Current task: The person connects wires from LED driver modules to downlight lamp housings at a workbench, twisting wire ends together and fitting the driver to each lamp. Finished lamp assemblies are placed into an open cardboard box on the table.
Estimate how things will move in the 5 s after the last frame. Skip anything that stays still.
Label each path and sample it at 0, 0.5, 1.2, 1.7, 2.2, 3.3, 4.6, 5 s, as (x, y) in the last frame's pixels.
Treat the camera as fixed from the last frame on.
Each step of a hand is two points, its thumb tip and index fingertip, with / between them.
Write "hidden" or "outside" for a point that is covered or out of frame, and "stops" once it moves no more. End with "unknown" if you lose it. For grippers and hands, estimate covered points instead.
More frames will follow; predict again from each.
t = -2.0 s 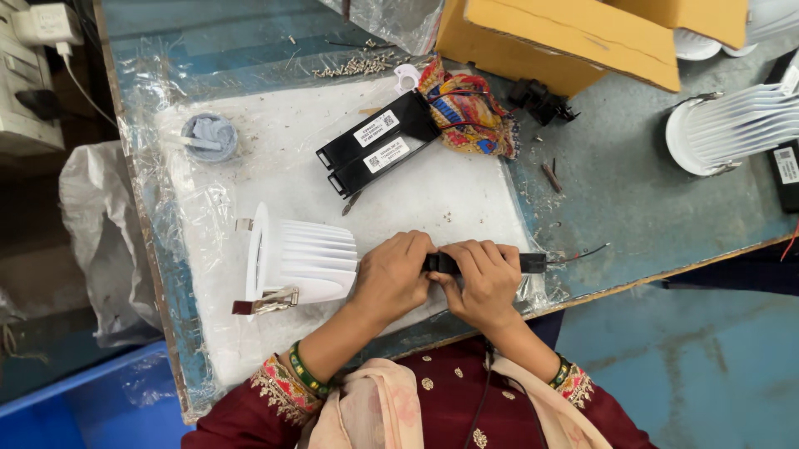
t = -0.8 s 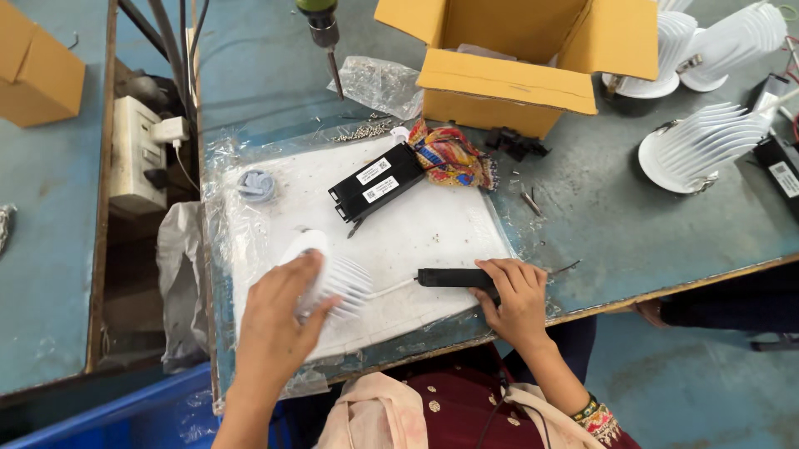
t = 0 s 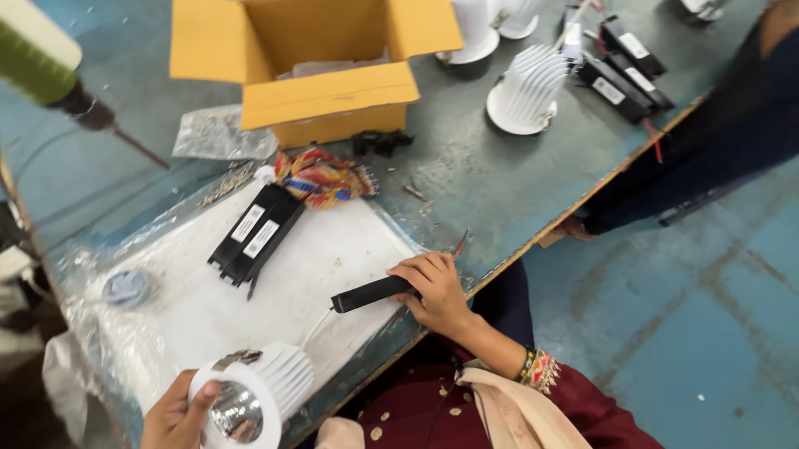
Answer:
white finned downlight housing: (253, 393) (435, 194) (440, 108) (440, 101) stops
black LED driver module: (381, 289) (523, 195) (520, 174) stops
white finned downlight housing: (527, 90) (527, 90) (527, 90) (527, 90) (550, 67) (194, 363) (203, 315) (203, 315)
left hand: (213, 381)/(222, 374) (420, 164)/(414, 167) (406, 123)/(408, 118) (338, 271)/(346, 264) (327, 297)/(337, 287) (157, 377)/(204, 328) (346, 287)/(341, 288) (352, 292)/(352, 296)
right hand: (394, 298)/(394, 271) (528, 207)/(537, 190) (525, 171)/(536, 160) outside outside (165, 328)/(164, 324) (363, 278)/(363, 282) (437, 236)/(431, 240)

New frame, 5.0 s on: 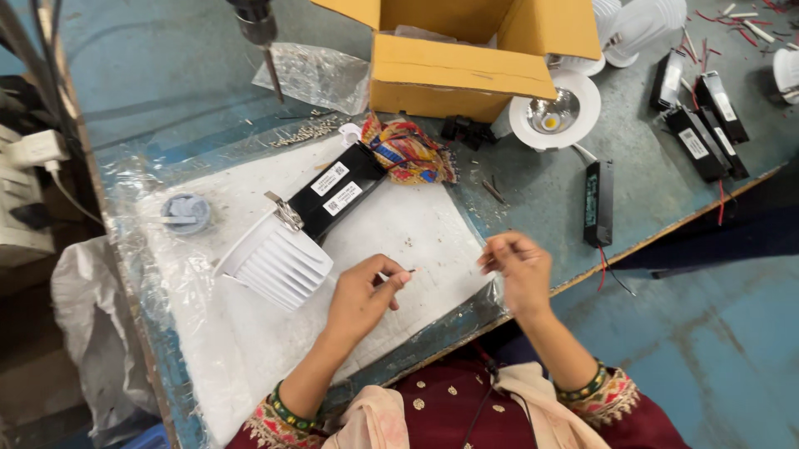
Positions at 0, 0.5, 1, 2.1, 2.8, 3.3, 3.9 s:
black LED driver module: (343, 200) (343, 200) (343, 200) (401, 184) (441, 270) (445, 263) (445, 263)
small metal tool bit: (493, 191) (493, 191) (493, 191) (493, 191) (493, 191) (492, 191) (486, 216)
left hand: (407, 277)/(403, 280) (404, 280)/(400, 277) (410, 280)/(401, 273) (402, 277)/(399, 274) (399, 270)/(393, 262) (396, 270)/(393, 263) (391, 268)/(386, 259)
right hand: (495, 241)/(487, 244) (418, 276)/(413, 265) (421, 274)/(417, 274) (408, 201)/(403, 169) (442, 269)/(439, 254) (488, 199)/(496, 186) (491, 218)/(485, 212)

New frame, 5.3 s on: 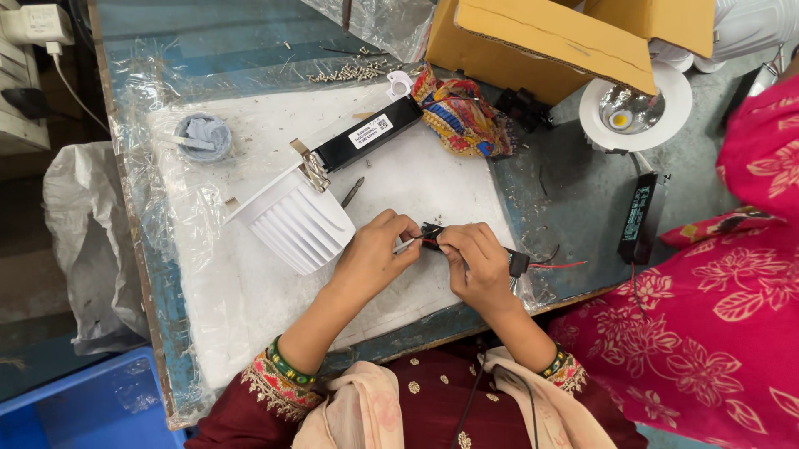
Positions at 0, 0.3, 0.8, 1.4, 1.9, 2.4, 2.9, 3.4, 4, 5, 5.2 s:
right hand: (444, 242)/(444, 238) (454, 246)/(443, 237) (449, 244)/(443, 237) (449, 244)/(440, 239) (457, 236)/(461, 231) (442, 239)/(441, 231) (456, 232)/(457, 226) (450, 232)/(449, 228) (449, 237)/(444, 232) (458, 231)/(461, 227) (449, 236)/(455, 229)

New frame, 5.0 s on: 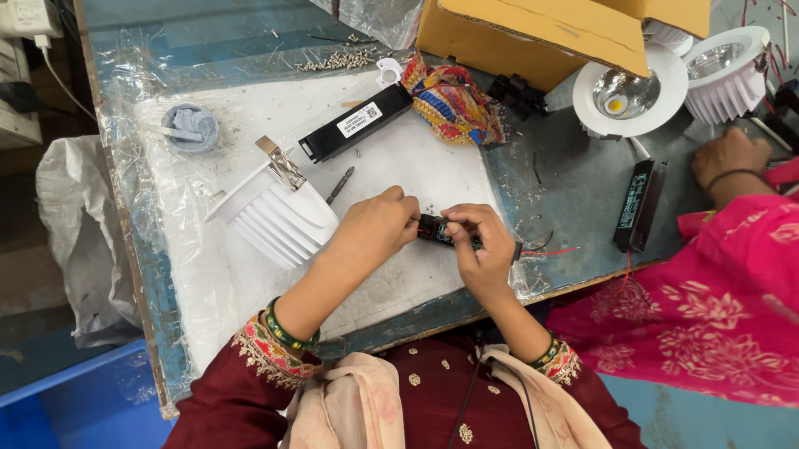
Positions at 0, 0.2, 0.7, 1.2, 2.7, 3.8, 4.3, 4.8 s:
white finned downlight housing: (276, 215) (276, 215) (276, 215) (276, 215) (276, 215) (276, 215) (270, 211) (301, 211)
black LED driver module: (467, 238) (469, 239) (470, 239) (471, 239) (472, 237) (462, 236) (449, 234) (442, 236)
left hand: (414, 228)/(409, 222) (416, 227)/(411, 221) (419, 226)/(412, 219) (418, 224)/(410, 220) (422, 224)/(415, 222) (418, 218)/(402, 212) (238, 210)/(206, 189) (278, 193)/(272, 182)
right hand: (450, 220)/(453, 215) (441, 224)/(447, 218) (437, 224)/(442, 220) (438, 224)/(440, 220) (436, 224)/(437, 221) (459, 254)/(480, 228) (474, 268)/(501, 242) (466, 270)/(496, 252)

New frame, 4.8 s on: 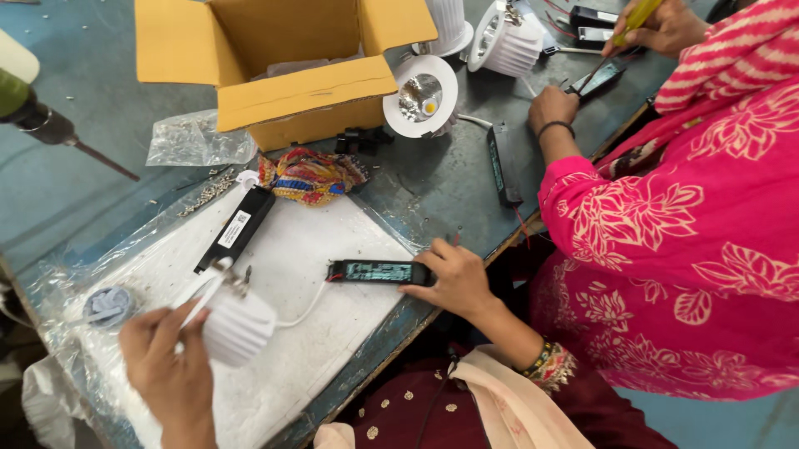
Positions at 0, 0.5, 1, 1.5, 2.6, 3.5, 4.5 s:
white finned downlight housing: (225, 318) (238, 317) (208, 338) stops
black LED driver module: (380, 272) (399, 256) (392, 248) (391, 252) (407, 246) (416, 243) (407, 251)
small black plastic end cap: hidden hidden hidden hidden (398, 178) (356, 263) (354, 263)
left hand: (202, 314)/(191, 308) (213, 313)/(201, 302) (169, 337)/(139, 333) (347, 252)/(342, 238) (339, 262)/(344, 248) (352, 276)/(349, 271) (366, 280)/(352, 248)
right hand: (402, 290)/(420, 261) (422, 275)/(435, 242) (450, 188)/(437, 170) (386, 173)/(365, 146) (407, 182)/(390, 172) (369, 269)/(351, 251) (387, 273)/(374, 239)

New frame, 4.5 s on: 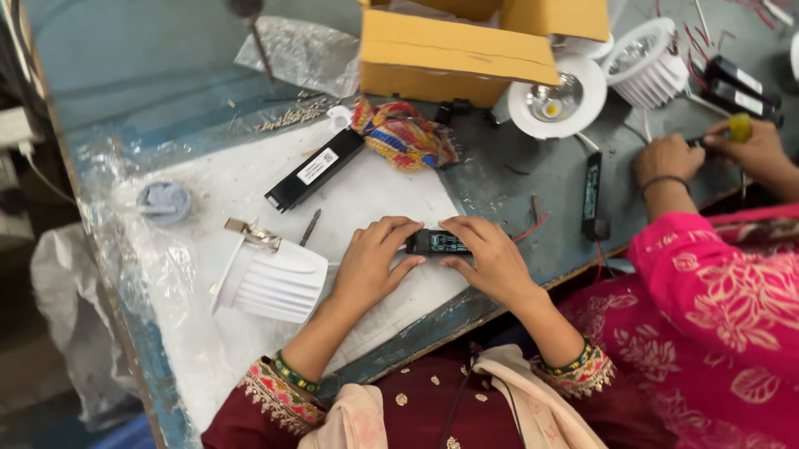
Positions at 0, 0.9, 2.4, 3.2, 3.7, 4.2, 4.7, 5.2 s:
black LED driver module: (454, 243) (422, 247) (481, 260) (480, 262) (479, 272) (475, 276) (450, 274) (432, 273)
small black plastic end cap: (415, 242) (403, 243) (433, 264) (433, 264) (429, 274) (425, 275) (413, 277) (406, 274)
left hand: (422, 263)/(419, 227) (399, 264)/(401, 235) (420, 282)/(417, 257) (424, 280)/(412, 261) (424, 287)/(421, 266) (417, 286)/(416, 270) (406, 285)/(407, 258) (180, 238)/(155, 219)
right hand: (442, 262)/(442, 225) (427, 264)/(429, 231) (437, 269)/(445, 247) (431, 273)/(448, 253) (422, 285)/(434, 262) (417, 285)/(431, 267) (408, 297)/(425, 263) (457, 293)/(466, 272)

